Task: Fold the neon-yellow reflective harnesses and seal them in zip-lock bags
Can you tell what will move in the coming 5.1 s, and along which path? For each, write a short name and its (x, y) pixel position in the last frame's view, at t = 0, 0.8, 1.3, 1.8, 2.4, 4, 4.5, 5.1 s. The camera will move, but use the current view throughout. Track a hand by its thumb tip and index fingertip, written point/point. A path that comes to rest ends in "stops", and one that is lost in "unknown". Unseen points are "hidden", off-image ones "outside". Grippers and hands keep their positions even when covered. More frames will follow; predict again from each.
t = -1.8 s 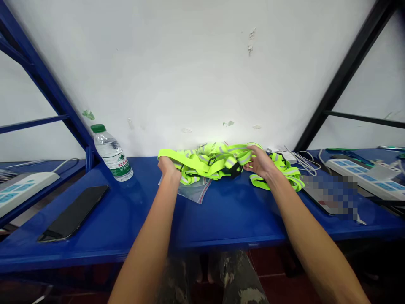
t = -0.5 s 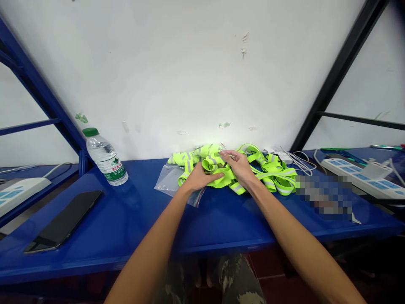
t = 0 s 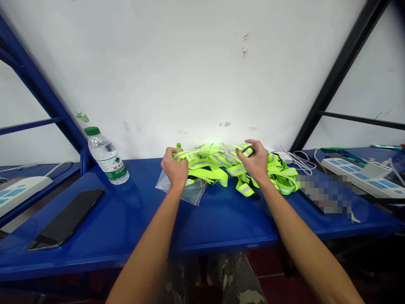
neon-yellow reflective harness: (215, 165) (217, 172) (220, 164) (207, 147) (214, 164) (217, 160) (215, 166) (213, 167)
left hand: (182, 151)/(180, 155) (193, 153)/(202, 153) (199, 165)/(201, 148) (191, 113)/(189, 111) (212, 151)/(213, 143) (217, 120)/(215, 125) (230, 142)/(230, 146) (214, 123)/(209, 131)
right hand: (238, 150)/(244, 143) (243, 147)/(240, 148) (267, 142)/(260, 145) (265, 142)/(256, 141) (231, 154)/(228, 152) (232, 149)/(232, 162) (217, 175)/(211, 176) (222, 162)/(223, 153)

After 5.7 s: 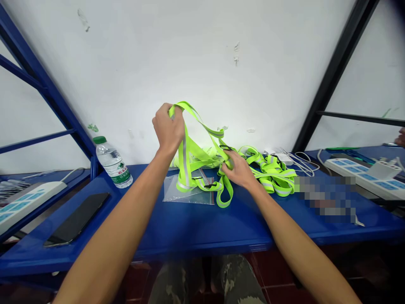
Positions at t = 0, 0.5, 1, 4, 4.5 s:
neon-yellow reflective harness: (202, 165) (210, 155) (196, 161) (205, 172) (203, 173)
left hand: (182, 106)/(183, 110) (169, 109)/(171, 109) (169, 107)/(168, 115) (187, 132)/(185, 131) (232, 126)/(230, 125)
right hand: (224, 164)/(221, 152) (249, 147)/(246, 144) (215, 176)/(217, 167) (229, 157)/(229, 156) (217, 153)/(217, 152)

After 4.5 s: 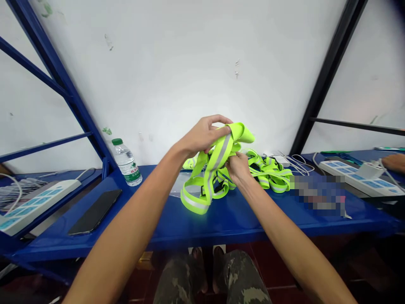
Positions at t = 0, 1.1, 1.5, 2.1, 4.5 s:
neon-yellow reflective harness: (211, 169) (211, 172) (213, 177) (216, 177) (230, 183)
left hand: (236, 130)/(234, 129) (186, 134)/(184, 120) (200, 137)/(205, 126) (190, 138)/(189, 135) (212, 169)/(201, 169)
right hand: (221, 153)/(221, 152) (223, 184)/(215, 175) (222, 174)/(216, 164) (261, 175)/(250, 165) (242, 143)/(251, 141)

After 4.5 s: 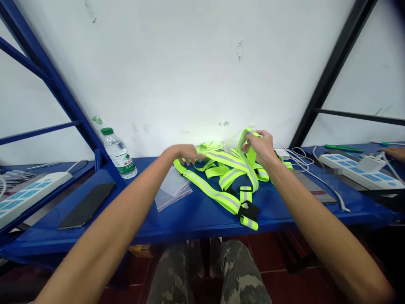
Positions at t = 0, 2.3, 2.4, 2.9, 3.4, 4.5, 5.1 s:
neon-yellow reflective harness: (228, 176) (214, 170) (213, 172) (207, 169) (215, 172) (217, 163) (216, 158)
left hand: (209, 161)/(198, 162) (184, 119)/(184, 124) (192, 123)/(189, 126) (201, 121)/(203, 124) (187, 112)/(186, 111) (126, 139)/(119, 134) (169, 142)/(159, 140)
right hand: (242, 134)/(251, 132) (245, 128)/(249, 125) (228, 140)/(232, 137) (204, 171)/(197, 158) (210, 168)/(213, 164) (245, 130)/(244, 129) (227, 115)/(227, 107)

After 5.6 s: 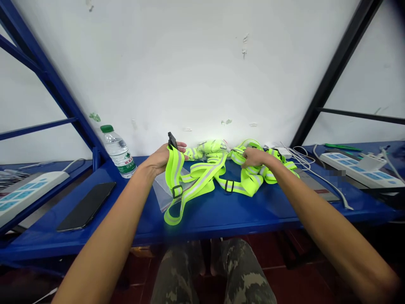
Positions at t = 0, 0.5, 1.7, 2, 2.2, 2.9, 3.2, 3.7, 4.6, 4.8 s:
neon-yellow reflective harness: (209, 176) (208, 155) (214, 165) (219, 157) (219, 163) (216, 175) (216, 174) (214, 175) stops
left hand: (188, 156)/(184, 146) (172, 136)/(162, 135) (163, 131)/(158, 130) (163, 138)/(159, 132) (158, 140)/(154, 133) (211, 171)/(215, 163) (210, 171)/(214, 173) (213, 175)/(215, 164) (206, 174)/(208, 160) (205, 172)/(204, 156)
right hand: (243, 167)/(246, 164) (263, 132)/(263, 130) (241, 152)/(240, 145) (258, 119)/(258, 126) (259, 139)/(262, 140) (223, 169)/(223, 170) (222, 172)/(227, 175) (222, 176)/(221, 167) (228, 169)/(228, 166) (228, 170)/(228, 166)

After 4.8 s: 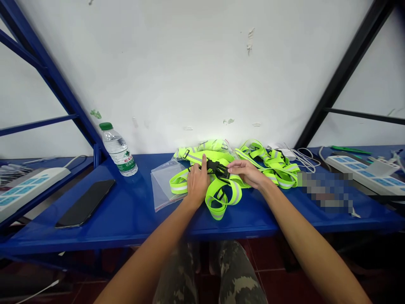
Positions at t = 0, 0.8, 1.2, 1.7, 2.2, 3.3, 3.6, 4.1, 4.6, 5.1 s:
neon-yellow reflective harness: (213, 177) (216, 181) (215, 178) (213, 170) (215, 174) (228, 164) (231, 166) (228, 162) (226, 169) (217, 125)
left hand: (204, 173)/(204, 156) (208, 172)/(215, 156) (209, 174)/(214, 155) (247, 173)/(239, 180) unknown
right hand: (229, 172)/(228, 167) (230, 175)/(230, 167) (229, 169)/(233, 164) (232, 160)/(232, 159) (233, 166)/(229, 156) (260, 144)/(258, 138) (267, 150)/(261, 141) (277, 138)/(278, 134) (266, 164)/(273, 164) (279, 126)/(270, 115)

